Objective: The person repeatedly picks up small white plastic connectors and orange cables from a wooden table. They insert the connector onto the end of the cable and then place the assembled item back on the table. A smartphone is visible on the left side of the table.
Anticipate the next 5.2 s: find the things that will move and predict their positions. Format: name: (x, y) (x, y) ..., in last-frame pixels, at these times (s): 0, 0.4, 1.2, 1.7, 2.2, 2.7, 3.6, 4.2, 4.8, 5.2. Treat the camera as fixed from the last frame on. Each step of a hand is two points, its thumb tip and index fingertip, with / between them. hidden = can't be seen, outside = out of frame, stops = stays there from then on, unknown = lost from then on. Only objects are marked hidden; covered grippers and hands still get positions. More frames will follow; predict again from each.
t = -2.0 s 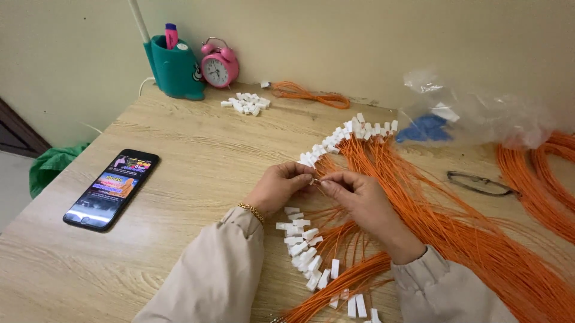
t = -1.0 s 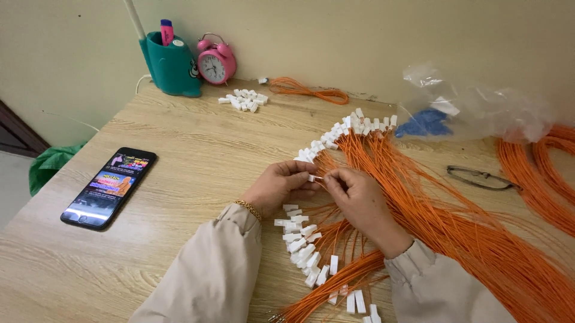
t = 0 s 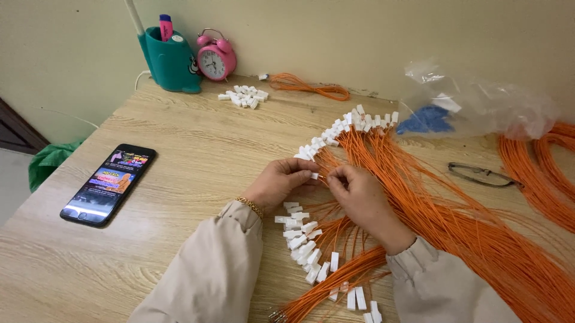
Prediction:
small white plastic connector: (291, 205) (291, 205) (291, 205) (291, 205) (302, 180) (309, 176) (309, 176) (310, 174) (308, 176) (306, 171)
thin orange cable: hidden hidden hidden hidden hidden hidden (305, 234) (321, 173) (315, 170) (315, 173)
left hand: (309, 176)/(316, 169) (314, 176)/(315, 164) (314, 174)/(316, 163) (308, 172)/(307, 161) (299, 155)/(308, 162) (310, 174)/(311, 170) (309, 167)/(310, 171) (309, 170)/(311, 167) (309, 169)/(309, 171) (304, 161)/(307, 163)
right hand: (329, 178)/(327, 182) (331, 176)/(328, 180) (331, 175)/(326, 170) (320, 205)/(322, 201) (323, 193)/(328, 192) (325, 200)/(324, 197) (308, 235)/(311, 239) (328, 175)/(323, 175) (319, 172)/(319, 169) (321, 175)/(320, 176)

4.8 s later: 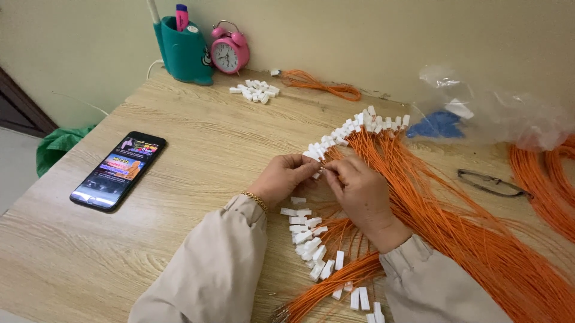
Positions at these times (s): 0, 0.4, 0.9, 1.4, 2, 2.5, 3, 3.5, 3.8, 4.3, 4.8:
small white plastic connector: (298, 200) (298, 200) (298, 200) (298, 200) (298, 200) (298, 200) (318, 174) stops
thin orange cable: hidden hidden hidden hidden hidden hidden hidden (294, 296) (295, 297) (287, 282) (328, 176)
left hand: (317, 167)/(317, 169) (313, 158)/(316, 161) (314, 161)/(315, 161) (319, 165)/(317, 164) (317, 165)/(316, 161) (316, 167)/(315, 157) (320, 169)/(319, 167) stops
right hand: (328, 170)/(327, 168) (330, 173)/(328, 175) (333, 176)/(330, 173) (332, 176)/(329, 178) (332, 174)/(330, 172) (322, 206)/(326, 203) (327, 186)/(329, 183) (295, 292)/(305, 294) (299, 287)/(312, 287) (299, 277)/(310, 279) (334, 180)/(329, 179)

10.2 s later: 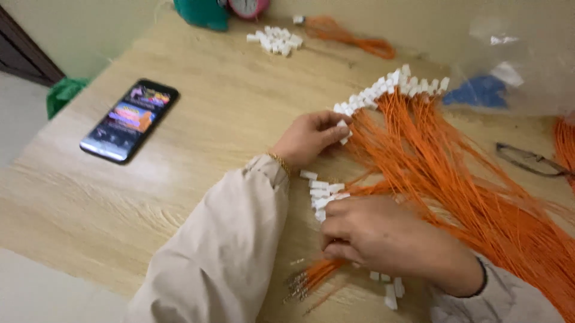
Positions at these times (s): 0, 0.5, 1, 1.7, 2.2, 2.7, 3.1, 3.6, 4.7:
thin orange cable: (316, 257) (359, 134) (359, 134) (357, 136) (356, 136) (357, 137) (357, 137) (357, 136) hidden
right hand: (323, 254)/(332, 253) (364, 137)/(358, 136) (368, 133)/(361, 134) (371, 139)/(362, 148) (367, 137)/(358, 147) (367, 140)/(360, 145) (364, 141)/(357, 146) (364, 139)/(357, 143) (335, 261)/(339, 262)

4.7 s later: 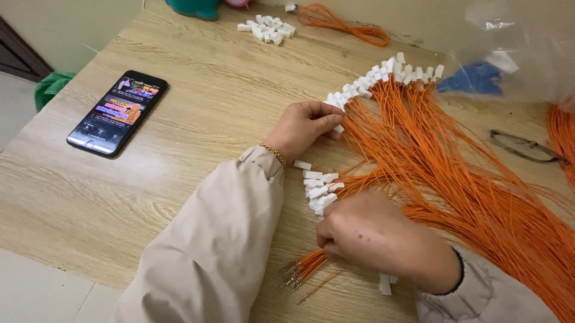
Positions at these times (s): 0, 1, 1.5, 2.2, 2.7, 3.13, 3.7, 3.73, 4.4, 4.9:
thin orange cable: (314, 252) (354, 122) (350, 125) (349, 122) (348, 122) (349, 123) (348, 126) stops
left hand: (341, 119)/(341, 118) (338, 121)/(341, 114) (341, 123)/(341, 122) (338, 120)/(340, 118) (339, 121)/(339, 122) (340, 119)/(340, 122) (331, 113)/(337, 110) stops
right hand: (329, 250)/(333, 250) (361, 128)/(362, 129) (357, 128)/(353, 124) (350, 128)/(348, 125) (353, 125)/(349, 121) (351, 123)/(349, 119) (357, 128)/(355, 126) (356, 127)/(355, 126) (354, 129)/(354, 126) (353, 132)/(351, 134)

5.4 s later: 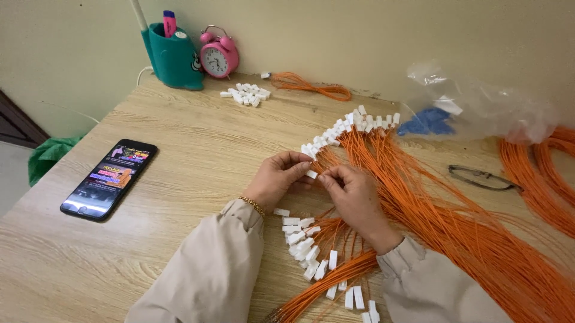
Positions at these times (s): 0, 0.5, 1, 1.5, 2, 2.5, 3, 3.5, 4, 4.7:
small white plastic connector: hidden hidden hidden hidden (306, 222) (306, 222) (302, 211) (313, 173) stops
thin orange cable: hidden hidden hidden hidden hidden hidden (318, 212) (324, 181) (323, 168) (321, 175)
right hand: (322, 177)/(321, 180) (321, 175)/(320, 178) (326, 171)/(323, 178) (323, 174)/(321, 178) (321, 173)/(320, 179) (315, 202)/(307, 206) (328, 211)/(326, 208) (331, 186)/(325, 187) (330, 168)/(323, 164) (326, 178)/(326, 178)

